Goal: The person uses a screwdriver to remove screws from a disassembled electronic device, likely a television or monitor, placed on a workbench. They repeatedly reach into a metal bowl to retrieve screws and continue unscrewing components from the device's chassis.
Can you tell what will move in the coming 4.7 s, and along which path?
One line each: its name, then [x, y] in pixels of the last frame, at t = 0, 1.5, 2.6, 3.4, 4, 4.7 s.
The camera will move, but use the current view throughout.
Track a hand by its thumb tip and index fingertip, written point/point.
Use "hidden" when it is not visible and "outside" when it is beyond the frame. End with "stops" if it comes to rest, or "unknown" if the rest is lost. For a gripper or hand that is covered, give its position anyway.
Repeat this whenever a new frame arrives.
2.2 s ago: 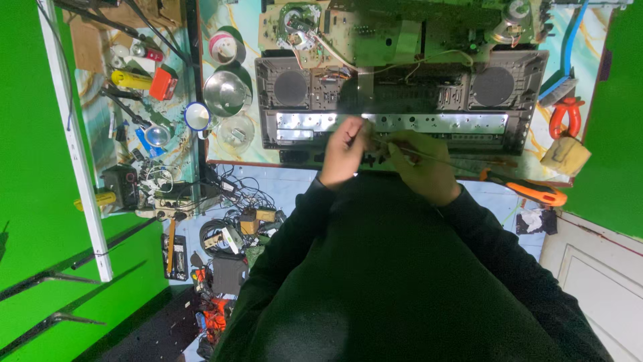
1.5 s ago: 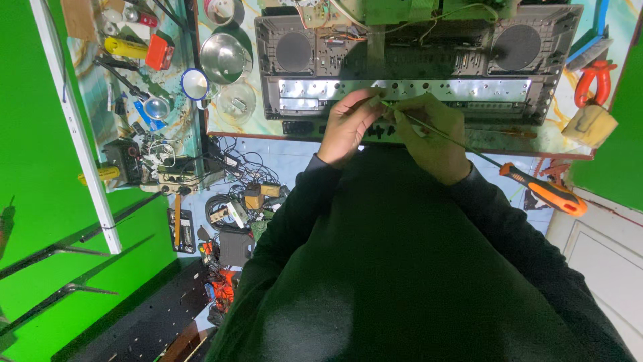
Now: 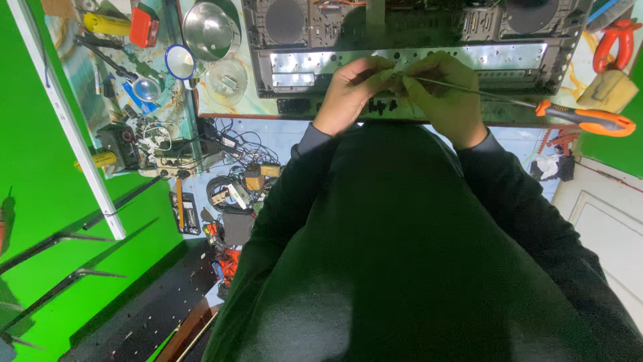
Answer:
long screwdriver with orange and black handle: [541, 108] [460, 99] [453, 87] [450, 58] [406, 96] [388, 104]
small metal screw: [396, 73] [386, 56] [385, 58] hidden hidden hidden
left hand: [383, 77]/[391, 63] [373, 85]/[381, 57] [375, 88]/[382, 58] [374, 87]/[383, 59] [373, 85]/[377, 60] [385, 101]/[398, 76]
right hand: [409, 81]/[412, 72] [397, 65]/[400, 58] [396, 64]/[400, 59] [397, 63]/[401, 60] [386, 66]/[387, 58] [387, 83]/[385, 43]

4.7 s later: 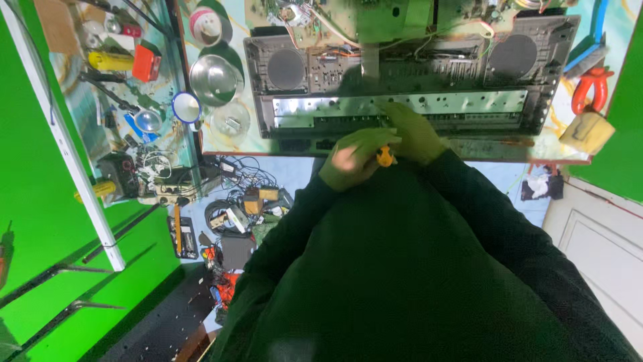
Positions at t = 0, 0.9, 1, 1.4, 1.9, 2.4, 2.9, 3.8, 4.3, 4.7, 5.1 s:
long screwdriver with orange and black handle: [385, 156] [377, 174] [376, 170] hidden hidden hidden [391, 174] hidden hidden [392, 154] [392, 150]
left hand: [382, 155]/[394, 137] [387, 165]/[397, 146] [387, 169]/[393, 146] [371, 161]/[384, 145] [372, 175]/[382, 160] [385, 175]/[395, 160] [390, 167]/[402, 148] [384, 173]/[395, 157] [386, 154]/[384, 145] [379, 151]/[385, 139] [382, 151]/[386, 136]
right hand: [383, 133]/[381, 99] [378, 182]/[370, 166] [376, 181]/[375, 166] [381, 186]/[369, 176] [379, 206]/[374, 195] [394, 207]/[383, 195] [392, 204]/[388, 186] [391, 192]/[387, 183] [398, 170]/[390, 157] [393, 174]/[392, 161] [396, 165]/[386, 151]

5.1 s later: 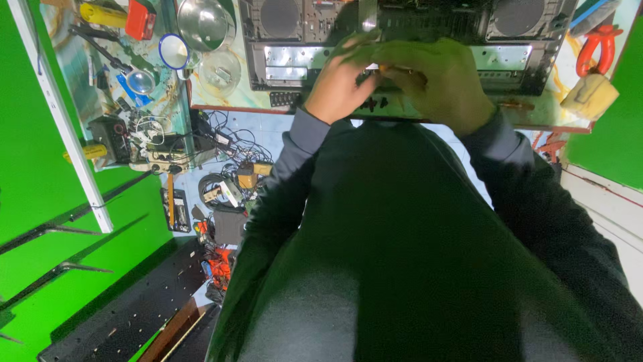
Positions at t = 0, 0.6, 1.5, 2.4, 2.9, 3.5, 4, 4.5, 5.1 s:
long screwdriver with orange and black handle: [384, 68] [384, 76] [383, 88] [379, 75] [380, 73] [382, 66] [380, 63] [281, 120] [152, 279]
left hand: [373, 75]/[378, 59] [371, 88]/[379, 76] [369, 90]/[376, 79] [370, 80]/[376, 69] [367, 80]/[366, 76] [370, 77]/[373, 63] [373, 68]/[375, 60] [296, 122]/[296, 133] [158, 278]/[173, 273]
right hand: [387, 78]/[376, 60] [388, 100]/[375, 83] [379, 108]/[368, 81] [383, 82]/[374, 66] [383, 87]/[381, 62] [389, 73]/[385, 54] [404, 78]/[410, 41] [365, 101]/[364, 103] [152, 248]/[153, 244]

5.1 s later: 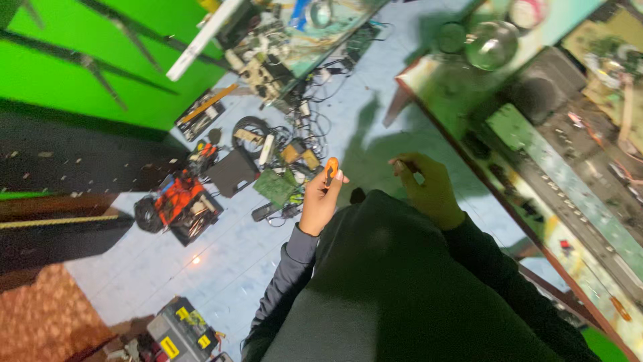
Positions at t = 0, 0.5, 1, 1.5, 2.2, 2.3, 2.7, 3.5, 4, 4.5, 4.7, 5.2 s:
long screwdriver with orange and black handle: [331, 169] [241, 140] [227, 51] outside [450, 13] [468, 54] [525, 180] [550, 201] [544, 210] [556, 213] [558, 213] [567, 207]
left hand: [341, 175]/[345, 183] [252, 138]/[260, 149] [235, 48]/[238, 60] outside [448, 30]/[435, 38] [466, 68]/[452, 73] [517, 195]/[509, 192] [541, 211]/[530, 208] [537, 213]/[531, 214] [548, 217]/[540, 213] [549, 218]/[542, 213] [559, 212]/[549, 207]
right hand: [399, 165]/[396, 162] [291, 103]/[295, 106] [274, 18]/[274, 16] outside [459, 79]/[461, 78] [472, 118]/[474, 117] [506, 238]/[506, 236] [516, 271]/[514, 271] [514, 264]/[514, 263] [504, 238]/[515, 241] [505, 231]/[515, 233] [492, 202]/[495, 202]

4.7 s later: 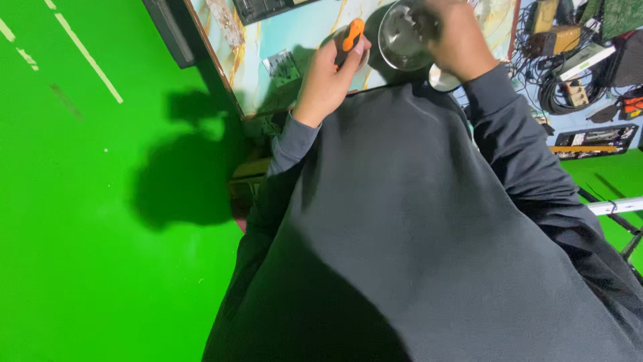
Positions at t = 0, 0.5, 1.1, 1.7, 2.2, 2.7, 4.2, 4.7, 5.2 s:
long screwdriver with orange and black handle: [352, 36] [339, 31] [334, 29] [340, 19] [346, 14] [348, 16] [381, 29] [435, 65] [607, 38]
small metal screw: hidden hidden hidden hidden hidden hidden hidden [457, 33] outside
left hand: [360, 47]/[364, 47] [348, 39]/[353, 43] [344, 39]/[345, 41] [349, 30]/[350, 32] [353, 26]/[355, 29] [354, 30]/[356, 32] [383, 34]/[386, 48] [435, 35]/[443, 33] outside
right hand: [426, 31]/[421, 18] [407, 35]/[405, 27] [410, 21]/[405, 12] [387, 32]/[391, 27] [388, 19]/[387, 10] [396, 22]/[401, 4] [414, 44]/[421, 30] [467, 36]/[464, 36] outside

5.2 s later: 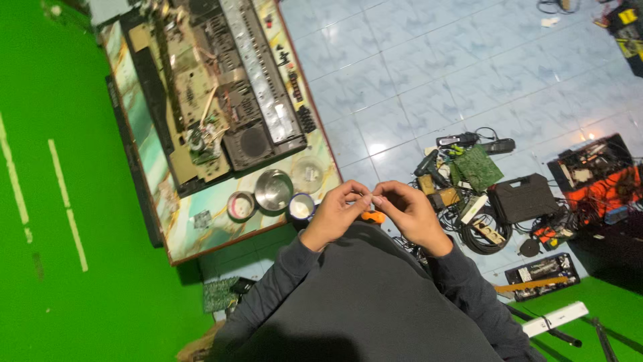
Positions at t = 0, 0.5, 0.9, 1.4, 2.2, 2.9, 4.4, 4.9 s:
long screwdriver with orange and black handle: [373, 216] [421, 182] [412, 185] [404, 184] [472, 210] [485, 183] [394, 152] [390, 150]
small metal screw: [371, 196] [434, 177] [423, 176] [418, 180] [485, 175] [482, 164] hidden hidden
left hand: [367, 197]/[370, 196] [423, 161]/[425, 172] [412, 165]/[411, 178] [403, 161]/[403, 171] [460, 183]/[466, 195] [461, 170]/[469, 173] [372, 157]/[379, 148] [366, 151]/[376, 144]
right hand: [378, 199]/[374, 194] [439, 179]/[435, 176] [431, 176]/[428, 171] [422, 181]/[420, 172] [494, 173]/[485, 169] [488, 159]/[482, 160] [370, 99]/[367, 99] [373, 97]/[369, 96]

